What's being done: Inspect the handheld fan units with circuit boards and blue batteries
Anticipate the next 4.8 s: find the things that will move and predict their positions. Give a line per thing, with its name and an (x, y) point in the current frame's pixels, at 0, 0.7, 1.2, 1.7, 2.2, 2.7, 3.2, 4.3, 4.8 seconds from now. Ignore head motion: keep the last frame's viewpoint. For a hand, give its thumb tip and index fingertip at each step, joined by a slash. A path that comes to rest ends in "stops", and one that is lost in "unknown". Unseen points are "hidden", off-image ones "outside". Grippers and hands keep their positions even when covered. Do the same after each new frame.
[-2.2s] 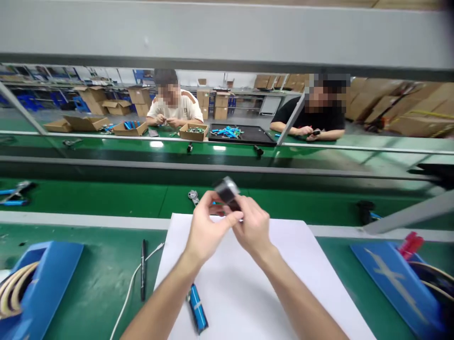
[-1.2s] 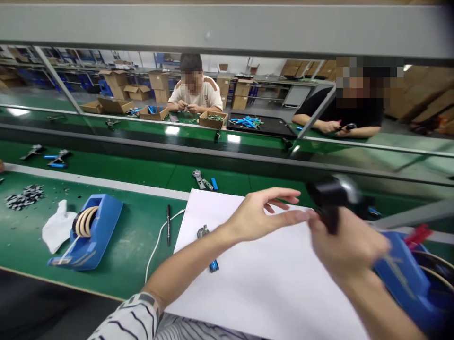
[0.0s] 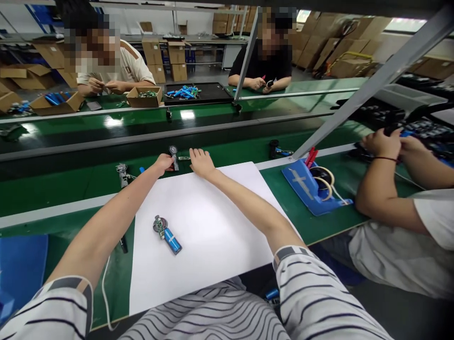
black handheld fan unit with dangling circuit board and blue battery: (175, 158) (21, 194) stops
black handheld fan unit with dangling circuit board and blue battery: (276, 150) (265, 149) (241, 128) (161, 184) hidden hidden hidden hidden hidden
left hand: (177, 156)/(176, 160) (153, 164)/(156, 163) (187, 172)/(188, 175) (183, 163)/(191, 175) (169, 161)/(174, 155) (162, 155)/(168, 139) (162, 155)/(169, 139) (181, 172)/(180, 158) (152, 156)/(157, 154)
right hand: (190, 165)/(187, 155) (268, 147)/(273, 147) (251, 130)/(247, 136) (196, 173)/(199, 179) (184, 160)/(185, 168) (181, 156)/(182, 166) (181, 157)/(180, 167) unknown

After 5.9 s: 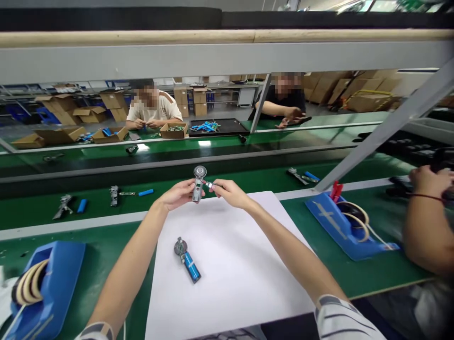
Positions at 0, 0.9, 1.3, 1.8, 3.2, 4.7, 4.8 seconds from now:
black handheld fan unit with dangling circuit board and blue battery: (199, 183) (60, 239) stops
black marker pen: (140, 247) (140, 247) (140, 247) hidden (217, 247) stops
left hand: (196, 184)/(202, 183) (184, 183)/(181, 183) (136, 207)/(136, 208) (134, 267)/(125, 261) (179, 225)/(188, 230) stops
right hand: (212, 186)/(212, 193) (173, 222)/(173, 224) (135, 240)/(132, 242) (137, 242)/(137, 244) (187, 261)/(196, 254) (188, 260)/(199, 262) (188, 261)/(199, 262)

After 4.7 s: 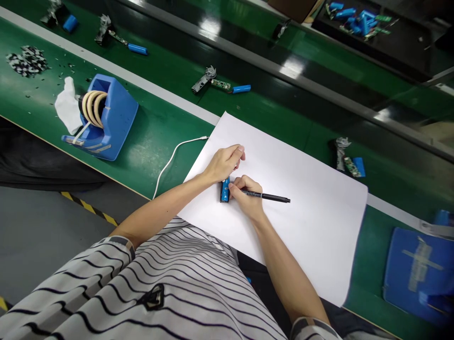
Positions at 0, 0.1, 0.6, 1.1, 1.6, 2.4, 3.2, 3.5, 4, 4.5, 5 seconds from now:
black marker pen: (266, 196) (266, 197) (267, 196) (265, 196) (270, 216) (242, 194) (230, 203) stops
left hand: (244, 146)/(244, 161) (243, 146)/(243, 161) (243, 146)/(243, 161) (244, 146)/(243, 161) (240, 145)/(242, 159) (235, 137)/(240, 152) (230, 135)/(236, 150) (227, 133)/(234, 148) stops
right hand: (229, 184)/(240, 193) (229, 185)/(240, 193) (230, 184)/(240, 192) (230, 184)/(240, 193) (252, 182)/(240, 183) (236, 173)/(231, 183) (237, 182)/(231, 192) (235, 183)/(231, 194) stops

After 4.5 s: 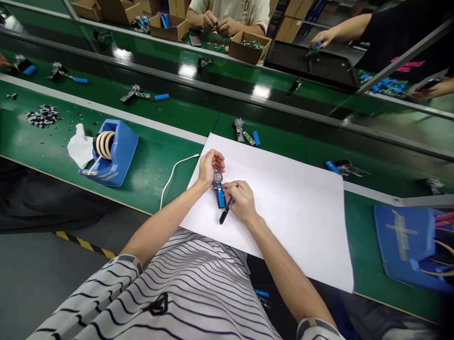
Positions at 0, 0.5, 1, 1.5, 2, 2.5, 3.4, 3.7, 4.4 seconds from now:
open fan unit with fitted blue battery: (219, 191) (219, 192) (218, 192) (218, 192) (219, 189) (227, 185) (234, 183) (232, 189) (231, 192)
black marker pen: (226, 209) (226, 209) (226, 205) (226, 206) (216, 203) (216, 202) (222, 203) (222, 205) (224, 211)
left hand: (214, 147)/(222, 160) (214, 146)/(223, 160) (214, 146)/(223, 159) (214, 146)/(223, 160) (211, 146)/(220, 158) (207, 145)/(216, 155) (221, 151)/(231, 160) stops
right hand: (227, 190)/(226, 199) (228, 190)/(226, 197) (227, 189)/(225, 194) (227, 189)/(226, 195) (214, 196)/(222, 191) (223, 193)/(223, 190) (229, 192)/(230, 190) (230, 196)/(229, 193) (227, 194)/(231, 196)

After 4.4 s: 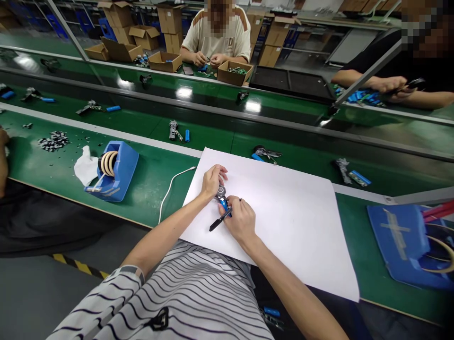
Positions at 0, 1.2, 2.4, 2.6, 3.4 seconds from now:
open fan unit with fitted blue battery: (223, 198) (220, 199) (363, 217) (407, 229) (407, 229)
black marker pen: (221, 219) (221, 220) (319, 225) (318, 252) (288, 222)
left hand: (217, 164)/(225, 172) (209, 164)/(218, 171) (222, 166)/(225, 172) (246, 189)/(244, 193) (257, 220)/(252, 223)
right hand: (223, 203)/(226, 204) (222, 205)/(225, 207) (323, 214)/(337, 226) (320, 218)/(292, 214) (263, 206)/(266, 219)

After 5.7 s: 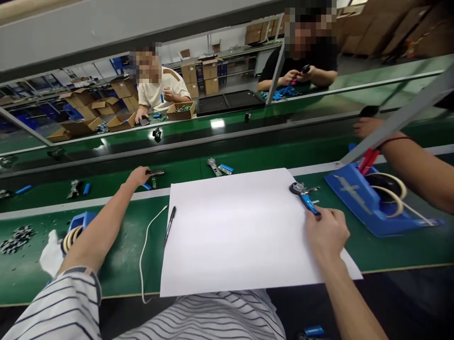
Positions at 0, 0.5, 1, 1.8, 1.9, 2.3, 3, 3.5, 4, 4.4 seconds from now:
black handheld fan unit with dangling circuit board and blue battery: (150, 177) (165, 180) (191, 186) (220, 217) (222, 219) (295, 264) (312, 259) stops
right hand: (309, 210)/(309, 206) (312, 212)/(310, 207) (315, 207)/(313, 206) (314, 209)/(316, 208) (314, 206)/(319, 204) (314, 195)/(314, 200) (326, 196)/(322, 196) (309, 198)/(310, 201) (307, 201)/(314, 194) (307, 198)/(309, 197)

